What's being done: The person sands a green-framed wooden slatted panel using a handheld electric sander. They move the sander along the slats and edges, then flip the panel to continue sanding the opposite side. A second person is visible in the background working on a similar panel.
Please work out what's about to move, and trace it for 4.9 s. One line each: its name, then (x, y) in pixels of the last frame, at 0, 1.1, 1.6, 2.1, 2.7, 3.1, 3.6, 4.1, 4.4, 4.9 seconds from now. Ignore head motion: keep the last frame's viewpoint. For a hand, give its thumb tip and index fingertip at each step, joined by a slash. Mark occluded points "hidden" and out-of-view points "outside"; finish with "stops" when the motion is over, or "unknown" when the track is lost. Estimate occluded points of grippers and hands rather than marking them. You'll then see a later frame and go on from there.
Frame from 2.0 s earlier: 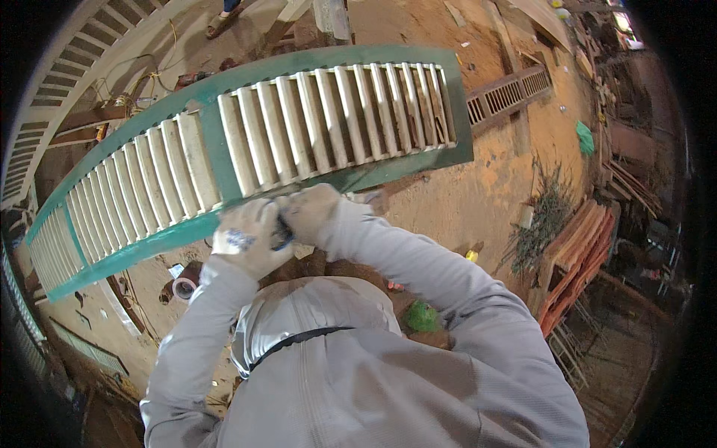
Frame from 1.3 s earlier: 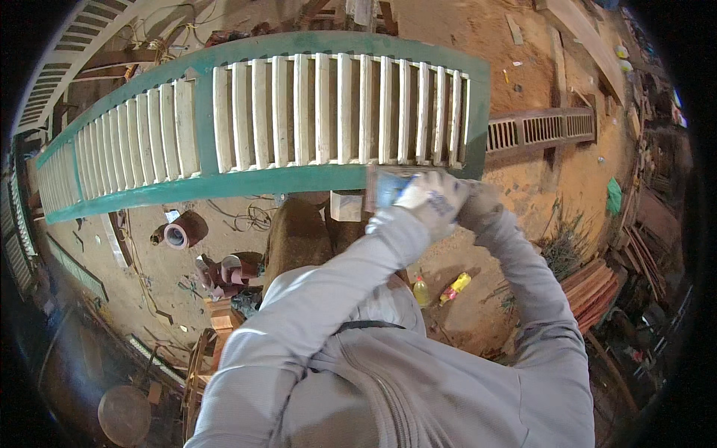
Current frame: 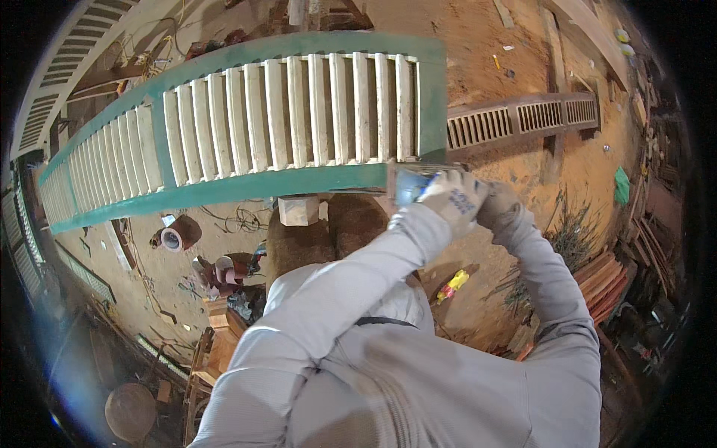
blue electric sander: (430, 189) (260, 201) (432, 186) (292, 201) (269, 203) (416, 185) (292, 195) (172, 215) (287, 195) (402, 186)
left hand: (469, 221)/(470, 184) (263, 228)/(262, 186) (470, 216)/(473, 182) (308, 224)/(308, 182) (278, 228)/(276, 183) (457, 216)/(458, 182) (316, 228)/(315, 186) (183, 233)/(172, 200) (304, 227)/(308, 180) (442, 222)/(445, 184)
right hand: (462, 203)/(463, 193) (272, 202)/(275, 195) (465, 199)/(464, 188) (323, 199)/(326, 190) (288, 199)/(290, 190) (449, 199)/(448, 188) (327, 198)/(332, 189) (185, 207)/(188, 200) (315, 202)/(316, 192) (438, 200)/(439, 188)

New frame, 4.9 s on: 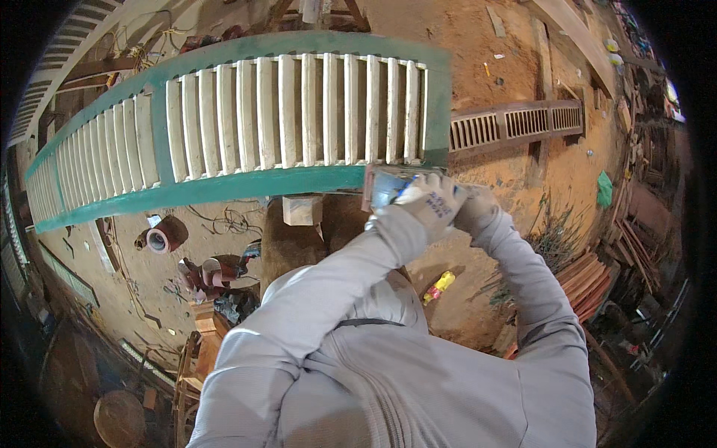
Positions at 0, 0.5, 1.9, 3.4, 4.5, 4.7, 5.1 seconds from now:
blue electric sander: (408, 192) (200, 212) (442, 72) (452, 109) (447, 139) (445, 134) (458, 27)
left hand: (447, 227)/(450, 191) (211, 234)/(204, 192) (267, 156)/(227, 127) (252, 143)/(231, 131) stops
right hand: (441, 206)/(441, 195) (220, 205)/(225, 201) (439, 97)/(444, 99) (447, 139)/(454, 136) (440, 165)/(452, 160) (444, 165)/(455, 157) (455, 49)/(463, 57)

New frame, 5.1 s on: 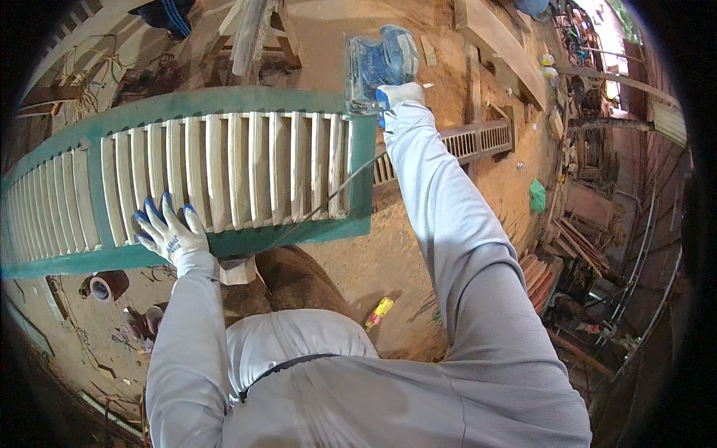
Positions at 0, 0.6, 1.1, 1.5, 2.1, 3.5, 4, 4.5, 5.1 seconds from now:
blue electric sander: (381, 67) (374, 169) (377, 159) (385, 173) (374, 186) (362, 86) (385, 126) (365, 191) (386, 156)
right hand: (377, 91)/(385, 98) (372, 199)/(384, 190) (374, 195)/(384, 188) (377, 206)/(386, 200) (371, 213)/(379, 206) (363, 110)/(376, 111) (376, 153)/(383, 155) (363, 223)/(378, 216) (379, 188)/(389, 183)

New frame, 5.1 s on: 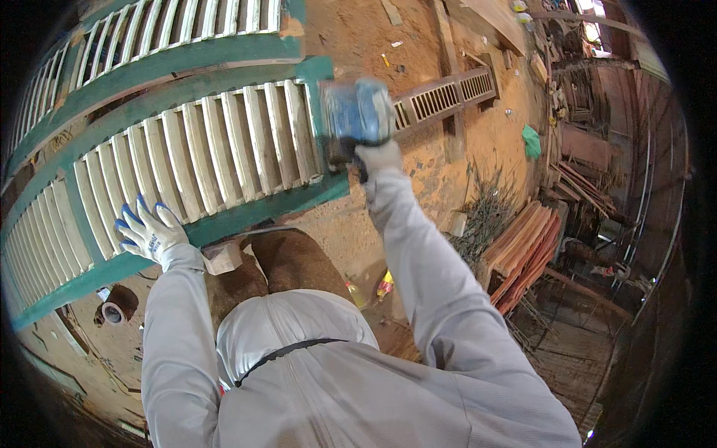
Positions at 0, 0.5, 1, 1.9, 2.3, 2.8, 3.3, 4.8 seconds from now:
blue electric sander: (357, 116) (344, 112) (349, 152) (348, 174) (360, 82) (360, 130) (371, 137) (359, 103)
right hand: (355, 150)/(366, 144) (344, 142)/(356, 136) (349, 180)/(361, 168) (347, 203)/(359, 196) (350, 111)/(363, 110) (355, 164)/(365, 159) (356, 167)/(365, 166) (357, 128)/(370, 126)

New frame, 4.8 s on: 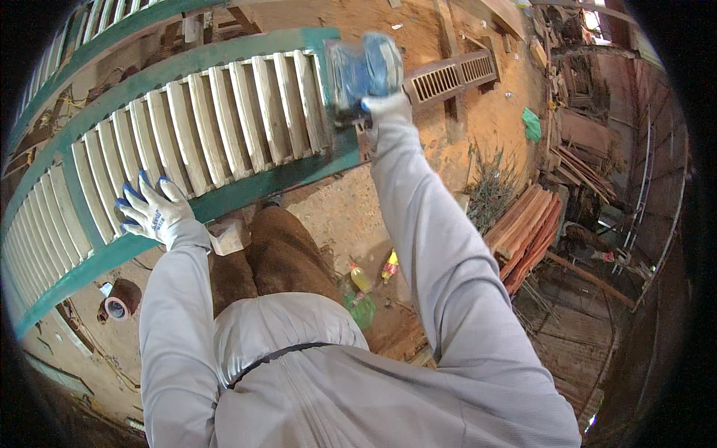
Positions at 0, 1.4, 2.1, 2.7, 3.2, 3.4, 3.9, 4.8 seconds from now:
blue electric sander: (364, 74) (347, 70) (259, 26) (80, 107) (110, 85) (161, 54) (285, 23) (209, 40)
left hand: (162, 178)/(141, 170) (267, 286)/(258, 273) outside (61, 77)/(59, 84) (91, 52)/(89, 63) (150, 16)/(140, 27) outside outside/(193, 5)
right hand: (362, 98)/(375, 97) (357, 95)/(365, 86) (290, 29)/(297, 14) (106, 78)/(114, 72) (123, 59)/(130, 58) (179, 40)/(187, 36) (296, 17)/(294, 7) (234, 12)/(236, 14)

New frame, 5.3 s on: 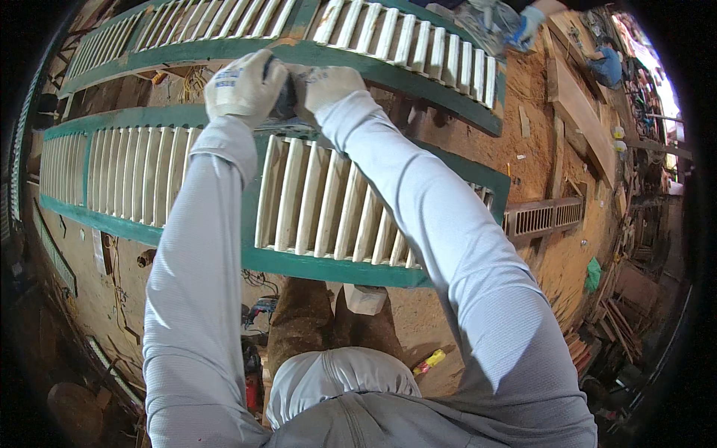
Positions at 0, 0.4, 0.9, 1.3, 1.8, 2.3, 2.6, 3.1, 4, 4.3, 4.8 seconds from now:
blue electric sander: (283, 105) (286, 105) (424, 135) (491, 163) (494, 168) (395, 134) (341, 119) (320, 112) (496, 166) (504, 175) (437, 139)
left hand: (277, 61)/(265, 56) (285, 64)/(272, 60) (446, 103)/(423, 94) (518, 141)/(499, 130) (518, 149)/(501, 135) (411, 99)/(392, 90) (346, 79)/(330, 73) (324, 74)/(309, 68) (524, 145)/(508, 129) (534, 159)/(517, 145) (462, 109)/(443, 90)
right hand: (303, 85)/(301, 80) (307, 88)/(305, 85) (437, 122)/(431, 114) (501, 154)/(494, 149) (501, 162)/(500, 148) (413, 119)/(414, 111) (358, 105)/(359, 93) (342, 102)/(343, 91) (505, 155)/(502, 149) (508, 170)/(510, 159) (453, 127)/(451, 118)

